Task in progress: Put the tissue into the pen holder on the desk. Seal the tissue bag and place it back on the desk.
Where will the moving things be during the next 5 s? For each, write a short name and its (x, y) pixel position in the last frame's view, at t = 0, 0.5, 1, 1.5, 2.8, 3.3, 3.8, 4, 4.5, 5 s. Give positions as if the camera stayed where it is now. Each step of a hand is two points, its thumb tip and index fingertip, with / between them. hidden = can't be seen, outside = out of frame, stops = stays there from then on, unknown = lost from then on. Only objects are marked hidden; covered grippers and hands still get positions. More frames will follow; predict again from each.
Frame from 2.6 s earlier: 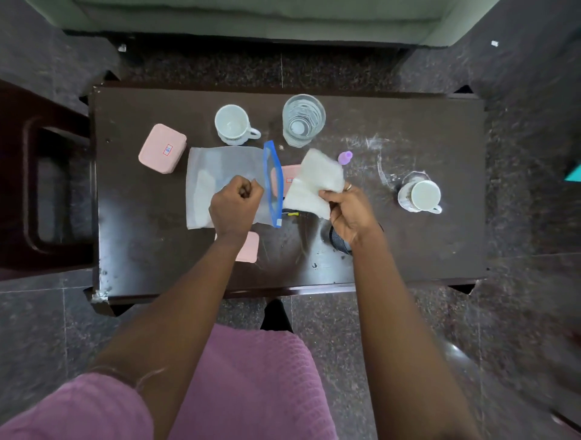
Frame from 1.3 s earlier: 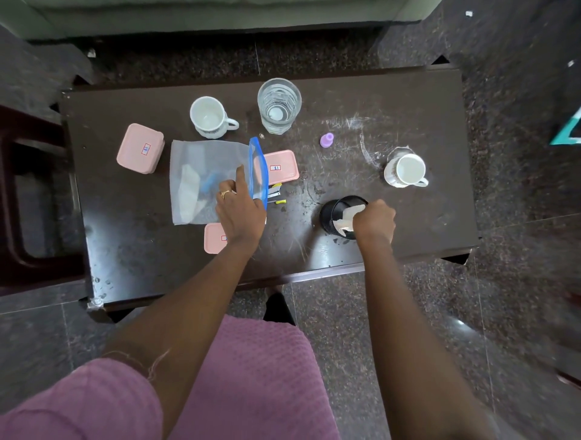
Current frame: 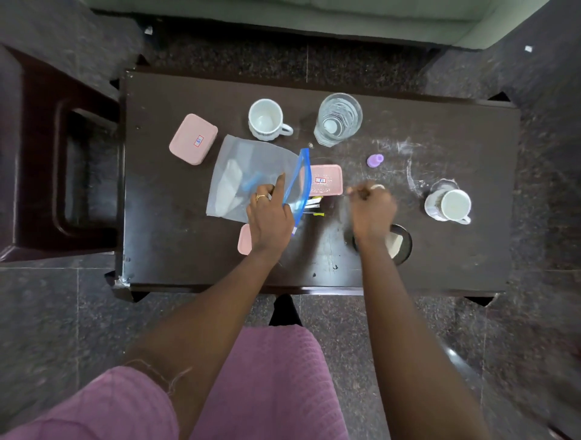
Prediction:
translucent zip bag with blue seal: (257, 180) (247, 177) (260, 171) (255, 162) (272, 191) (268, 175) (243, 161) (233, 172) (232, 165) (191, 175)
left hand: (277, 205)/(279, 174) (261, 198)/(262, 173) (228, 202)/(234, 177) (198, 161)/(195, 147) (239, 146)/(236, 139) (203, 136)/(207, 132) (155, 119)/(160, 119) (146, 122)/(144, 128) (192, 173)/(178, 141) (129, 159)/(128, 157)
right hand: (355, 190)/(354, 190) (300, 150)/(290, 142) (309, 140)/(312, 134) (286, 117)/(280, 105) (250, 144)/(257, 146) (318, 152)/(320, 151) (291, 189)/(300, 173) (275, 174)/(290, 168) (271, 152)/(271, 129) (230, 153)/(223, 152)

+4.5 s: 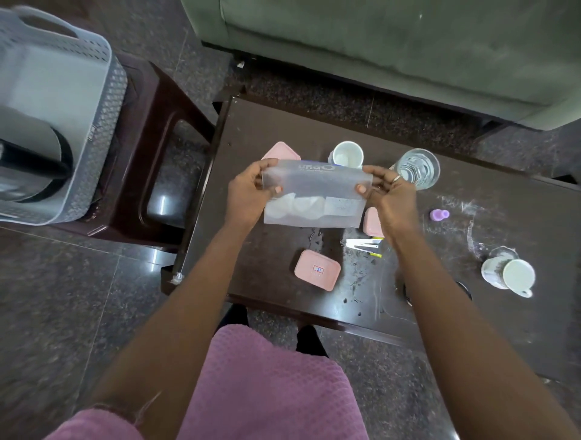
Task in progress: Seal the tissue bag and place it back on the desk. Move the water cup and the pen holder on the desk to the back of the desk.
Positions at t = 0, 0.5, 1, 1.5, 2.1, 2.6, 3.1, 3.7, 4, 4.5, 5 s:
white tissue: (447, 297) (447, 297) (447, 297) (447, 297) (447, 297) (477, 175) (468, 177) (458, 180) stops
translucent zip bag with blue seal: (315, 194) (276, 196) (255, 231) (243, 228) stops
black mesh pen holder: (461, 290) (461, 290) (461, 290) (461, 290) (468, 275) (478, 176) (450, 172) (447, 173) (448, 180) stops
white mug: (512, 274) (512, 274) (512, 274) (512, 274) (512, 274) (512, 274) (512, 274) (512, 274) (512, 274) (502, 269) (452, 254)
left hand: (280, 194)/(276, 165) (233, 171)/(232, 169) (223, 206)/(214, 194) (301, 212)/(288, 187) (412, 208)/(398, 164) (420, 195)/(420, 143) (421, 185)/(412, 138) (422, 184)/(412, 137) (436, 188)/(438, 142) (473, 257)/(498, 226) (412, 209)/(414, 172)
right hand: (357, 189)/(362, 170) (321, 183)/(320, 182) (282, 231)/(300, 208) (388, 259)/(409, 245) (431, 282)/(475, 260) (452, 193)/(480, 152) (430, 190)/(455, 151) (427, 189)/(457, 152) (437, 203)/(480, 164) (480, 283)/(518, 256) (440, 262)/(466, 243)

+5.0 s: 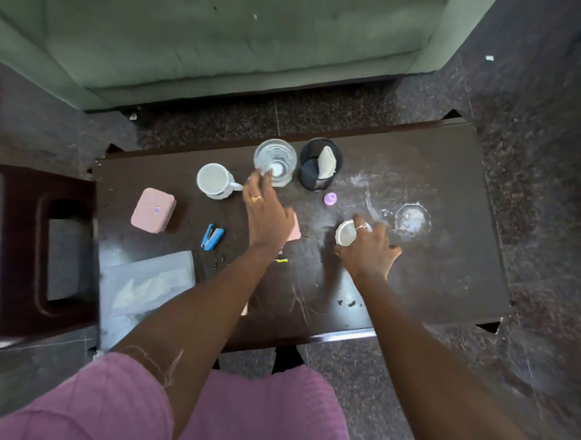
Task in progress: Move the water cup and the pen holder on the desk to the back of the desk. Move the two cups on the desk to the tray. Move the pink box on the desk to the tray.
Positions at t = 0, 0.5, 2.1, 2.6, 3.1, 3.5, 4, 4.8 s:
white mug: (215, 181) (220, 179) hidden outside outside stops
white mug: (348, 233) (279, 232) outside outside outside stops
pink lidded box: (153, 210) (153, 210) (153, 210) (153, 210) (153, 210) (153, 210) (156, 205) outside
pink lidded box: (293, 228) (293, 228) (293, 228) (293, 228) (293, 228) (293, 228) (278, 220) outside
left hand: (284, 207)/(267, 172) (227, 193)/(206, 163) unknown
right hand: (337, 246)/(355, 218) (265, 249)/(277, 214) outside outside outside (116, 207)/(127, 198) (253, 237)/(279, 214) outside

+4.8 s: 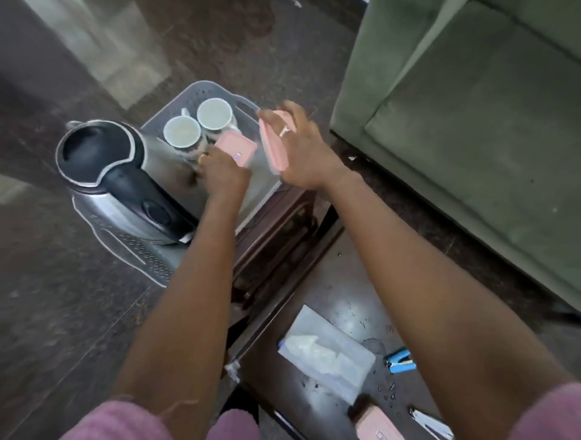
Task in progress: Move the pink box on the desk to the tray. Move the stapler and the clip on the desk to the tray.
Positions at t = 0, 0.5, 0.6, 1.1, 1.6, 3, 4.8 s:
pink lidded box: (235, 148) (219, 146) (220, 146) (219, 149) (214, 159) stops
pink lidded box: (275, 141) (250, 144) (247, 151) (254, 153) (265, 157) stops
pink lidded box: (378, 425) (378, 425) (378, 425) (378, 425) (378, 425) (290, 202) (239, 184)
white and yellow metal clipper: (431, 424) (431, 424) (431, 424) (431, 424) (431, 424) (370, 263) (211, 226)
left hand: (245, 170)/(207, 149) (224, 159)/(189, 151) (218, 159)/(190, 148) (221, 167)/(206, 144) (351, 302)/(357, 277) (303, 213)/(267, 180) (223, 237)/(236, 209)
right hand: (282, 167)/(263, 113) (263, 161)/(233, 141) (266, 165)/(237, 140) (267, 170)/(247, 138) (369, 315)/(369, 296) (363, 273)/(372, 259) (224, 211)/(219, 212)

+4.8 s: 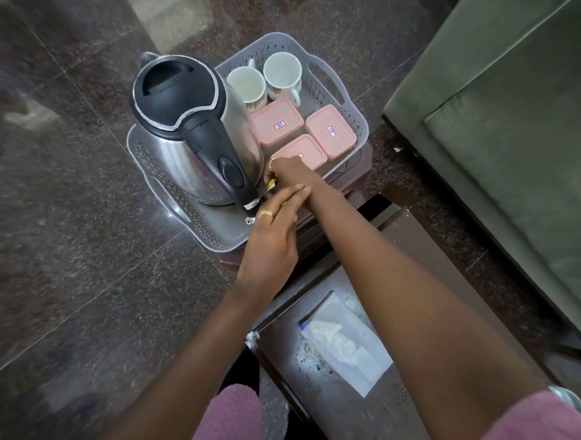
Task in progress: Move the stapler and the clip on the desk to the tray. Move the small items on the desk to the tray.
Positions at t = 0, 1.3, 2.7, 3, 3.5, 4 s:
white and yellow metal clipper: (263, 196) (258, 220) stops
small blue stapler: hidden (417, 364) (303, 186) (294, 183) (267, 192) (267, 192)
small purple knob-shaped item: outside outside (362, 224) (309, 173) (293, 184) (293, 184)
left hand: (284, 212)/(303, 184) (413, 374)/(416, 349) (315, 198)/(298, 167) (284, 191)/(285, 172) (305, 209)/(311, 182) (325, 309)/(316, 290)
right hand: (276, 182)/(270, 182) (460, 431)/(457, 426) (370, 233)/(369, 224) (323, 178)/(314, 161) (347, 191)/(334, 174) (387, 345)/(406, 351)

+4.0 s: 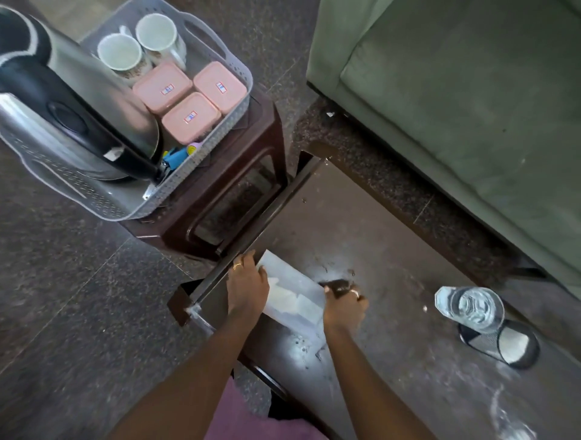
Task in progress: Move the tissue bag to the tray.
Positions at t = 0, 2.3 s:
translucent zip bag with blue seal: (292, 295) (173, 88)
left hand: (261, 267)/(250, 251) (174, 137)/(161, 149)
right hand: (327, 289)/(347, 292) (203, 89)/(212, 71)

